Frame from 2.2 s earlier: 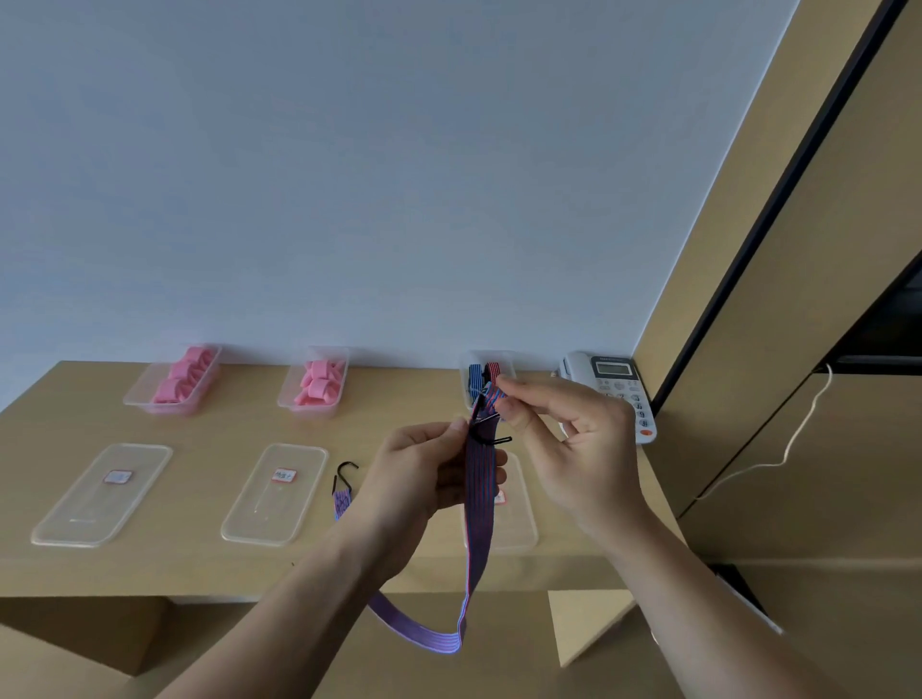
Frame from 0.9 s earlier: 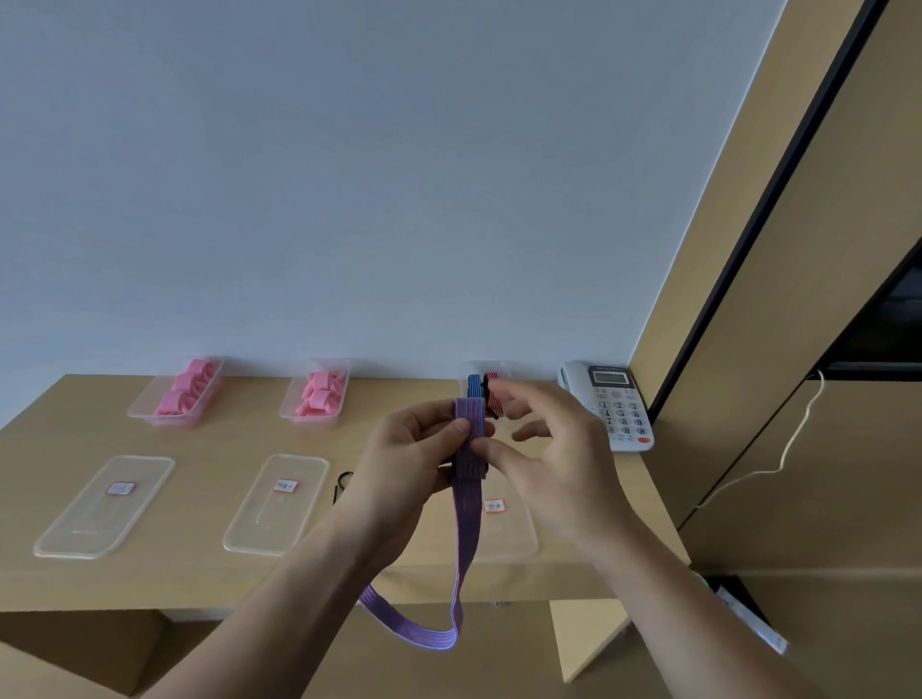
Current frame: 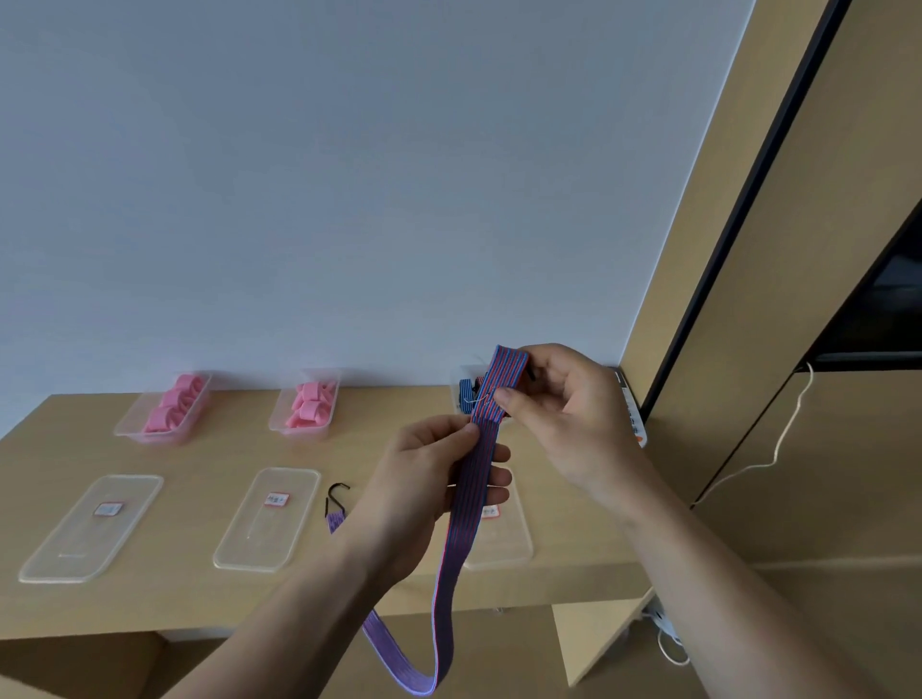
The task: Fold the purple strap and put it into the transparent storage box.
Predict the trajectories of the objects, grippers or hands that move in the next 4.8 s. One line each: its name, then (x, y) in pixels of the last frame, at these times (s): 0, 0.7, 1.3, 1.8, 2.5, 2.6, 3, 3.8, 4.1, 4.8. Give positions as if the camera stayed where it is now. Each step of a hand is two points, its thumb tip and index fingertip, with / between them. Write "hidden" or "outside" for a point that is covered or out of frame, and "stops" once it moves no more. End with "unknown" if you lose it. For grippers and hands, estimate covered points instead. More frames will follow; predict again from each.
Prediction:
purple striped strap with hooks: (470, 483) (470, 487) (460, 478) (471, 463) (466, 473) (465, 472) (463, 462) (474, 441) (473, 442) (465, 460)
left hand: (470, 428)/(496, 438) (466, 404)/(491, 402) (467, 412)/(470, 394) (466, 415)/(494, 431) (468, 393)/(491, 410) (471, 397)/(490, 409) (471, 414)/(491, 416) (466, 402)/(496, 437) (464, 386)/(495, 420) (468, 411)/(489, 417)
right hand: (497, 390)/(501, 367) (506, 435)/(478, 411) (470, 422)/(465, 388) (488, 393)/(495, 359) (470, 433)/(479, 406) (468, 440)/(476, 413) (481, 415)/(479, 366) (495, 388)/(504, 340) (494, 399)/(501, 365) (476, 451)/(484, 444)

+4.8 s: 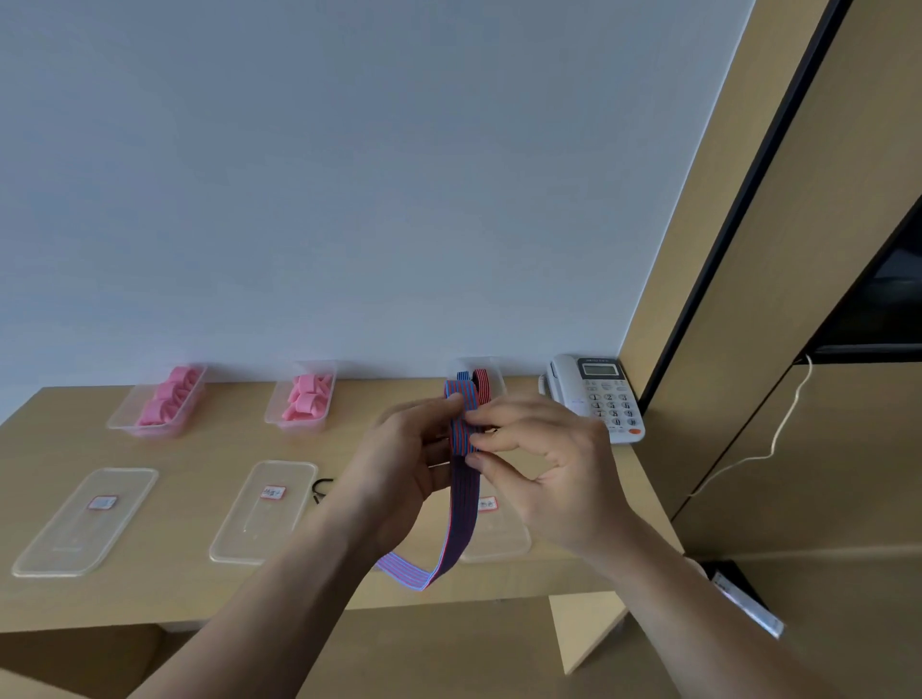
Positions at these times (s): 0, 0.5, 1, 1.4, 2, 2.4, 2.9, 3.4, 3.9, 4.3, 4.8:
purple striped strap with hooks: (462, 454) (472, 452) (483, 423) (470, 433) (460, 440) (457, 440) (470, 428) (472, 421) (461, 434) (458, 440) (456, 441)
left hand: (466, 404)/(487, 411) (469, 422)/(492, 418) (475, 401)/(503, 441) (468, 388)/(503, 423) (470, 392)/(493, 404) (465, 399)/(489, 407) (469, 394)/(496, 412) (460, 376)/(501, 433) (464, 370)/(500, 405) (466, 370)/(496, 404) (465, 396)/(485, 394)
right hand: (474, 445)/(482, 438) (469, 440)/(467, 378) (492, 401)/(498, 343) (492, 399)/(491, 368) (475, 439)/(474, 429) (466, 440)/(469, 433) (473, 420)/(481, 344) (487, 396)/(494, 331) (485, 395)/(487, 365) (482, 415)/(479, 402) (465, 439)/(480, 385)

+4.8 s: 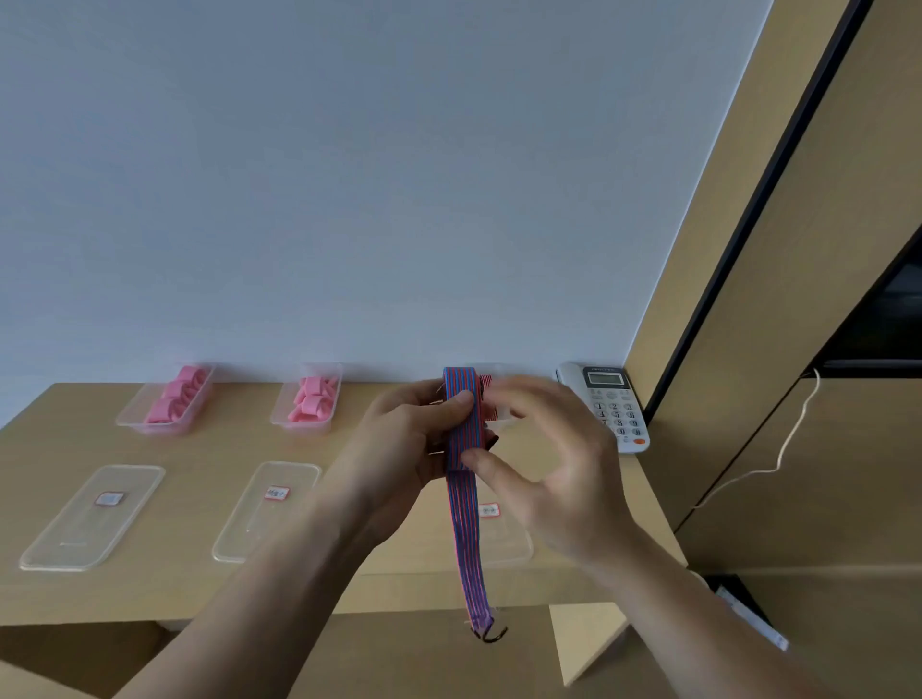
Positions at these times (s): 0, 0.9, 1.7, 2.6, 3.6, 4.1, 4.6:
purple striped strap with hooks: (462, 447) (490, 412) (476, 429) (485, 431) (477, 429) (483, 447) (498, 414)
left hand: (472, 402)/(492, 401) (487, 378)/(513, 422) (470, 367)/(497, 392) (495, 395)/(502, 403) (468, 383)/(498, 413) (491, 441)/(498, 411) (480, 404)/(506, 441)
right hand: (471, 445)/(487, 391) (485, 413)/(508, 329) (490, 423)/(496, 402) (495, 432)/(493, 353) (497, 427)/(492, 406) (484, 460)/(483, 371) (499, 426)/(502, 350)

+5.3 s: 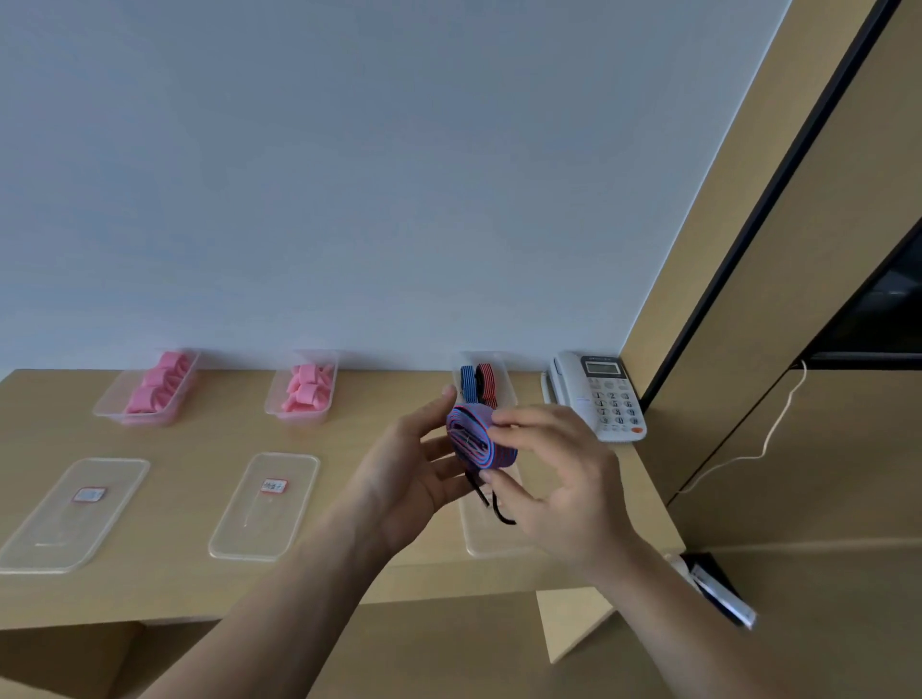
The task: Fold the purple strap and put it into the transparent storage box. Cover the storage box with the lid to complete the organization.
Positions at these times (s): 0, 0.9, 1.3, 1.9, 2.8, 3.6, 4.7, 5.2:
purple striped strap with hooks: (478, 438) (431, 432) (478, 388) (484, 390) (488, 385) (474, 382) stops
clear plastic lid with label: (490, 525) (490, 525) (490, 525) (490, 525) (490, 525) (475, 485) (481, 394) (480, 395)
left hand: (464, 398)/(485, 422) (431, 433)/(423, 406) (478, 400)/(458, 387) (472, 405)/(454, 386) (470, 407)/(453, 391) (434, 418)/(431, 413) (459, 376)/(455, 377) (455, 378)/(456, 375)
right hand: (491, 459)/(498, 425) (448, 458)/(450, 447) (491, 405)/(483, 392) (491, 394)/(491, 389) (504, 392)/(506, 381) (449, 480)/(471, 446) (460, 377)/(478, 365) (456, 379)/(476, 364)

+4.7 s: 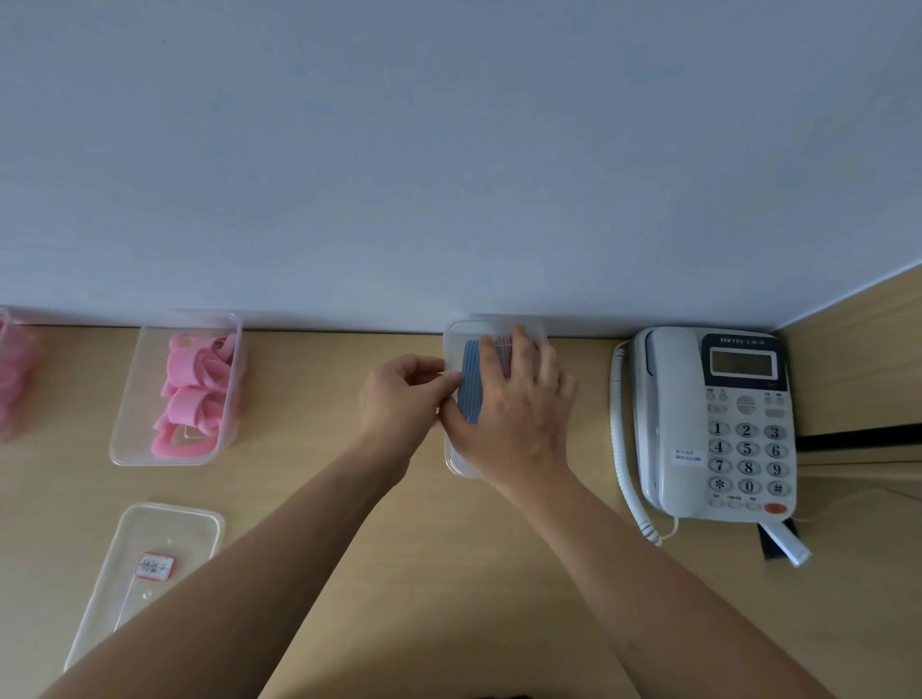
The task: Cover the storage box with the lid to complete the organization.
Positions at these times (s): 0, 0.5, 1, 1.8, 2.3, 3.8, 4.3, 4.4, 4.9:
left hand: (456, 374)/(449, 371) (448, 376)/(450, 373) (444, 377)/(450, 378) (447, 373)/(447, 371) (444, 375)/(444, 374) (453, 375)/(451, 316) stops
right hand: (453, 390)/(493, 348) (446, 392)/(492, 344) (437, 396)/(490, 337) (434, 399)/(494, 345) (433, 426)/(504, 361) (479, 373)/(528, 334) (476, 371)/(505, 323) (475, 369)/(504, 321) (474, 367)/(489, 318)

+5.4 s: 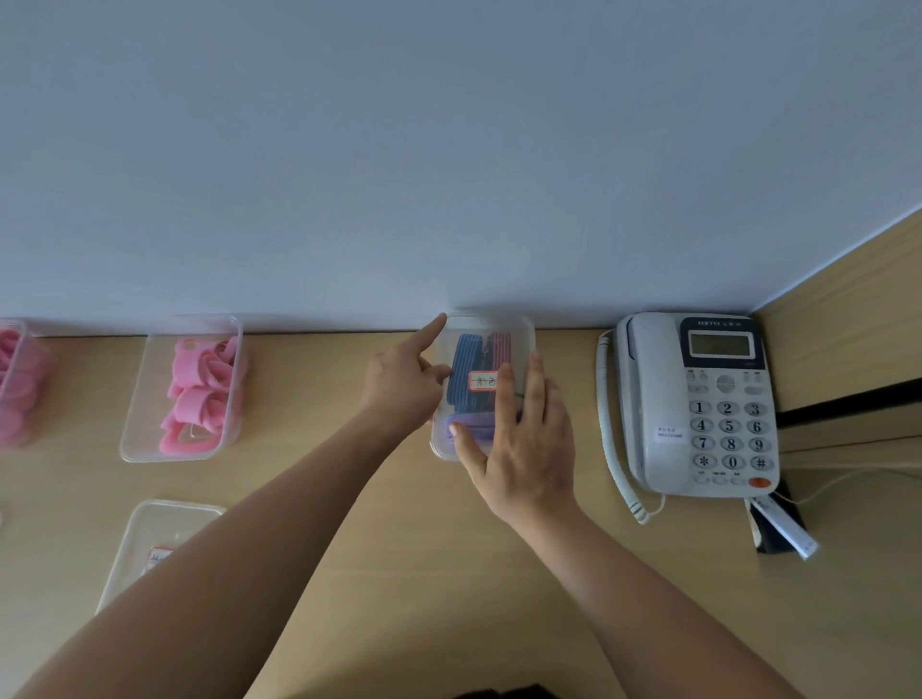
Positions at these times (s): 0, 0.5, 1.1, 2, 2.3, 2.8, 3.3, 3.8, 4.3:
clear plastic lid with label: (154, 548) (154, 548) (154, 548) (152, 426) (193, 385) (197, 384) (199, 400) (204, 399) (186, 401)
left hand: (436, 364)/(441, 311) (395, 399)/(391, 366) (53, 596)/(51, 563) (19, 436)/(22, 435) (121, 357)/(139, 358) (161, 366)/(155, 371) (149, 377)/(144, 317) (154, 370)/(153, 316) (149, 377)/(154, 322)
right hand: (460, 420)/(512, 371) (465, 414)/(505, 367) (114, 614)/(182, 540) (57, 465)/(118, 390) (109, 409)/(167, 347) (117, 407)/(175, 346) (143, 399)/(189, 353) (155, 385)/(200, 330) (94, 458)/(170, 377)

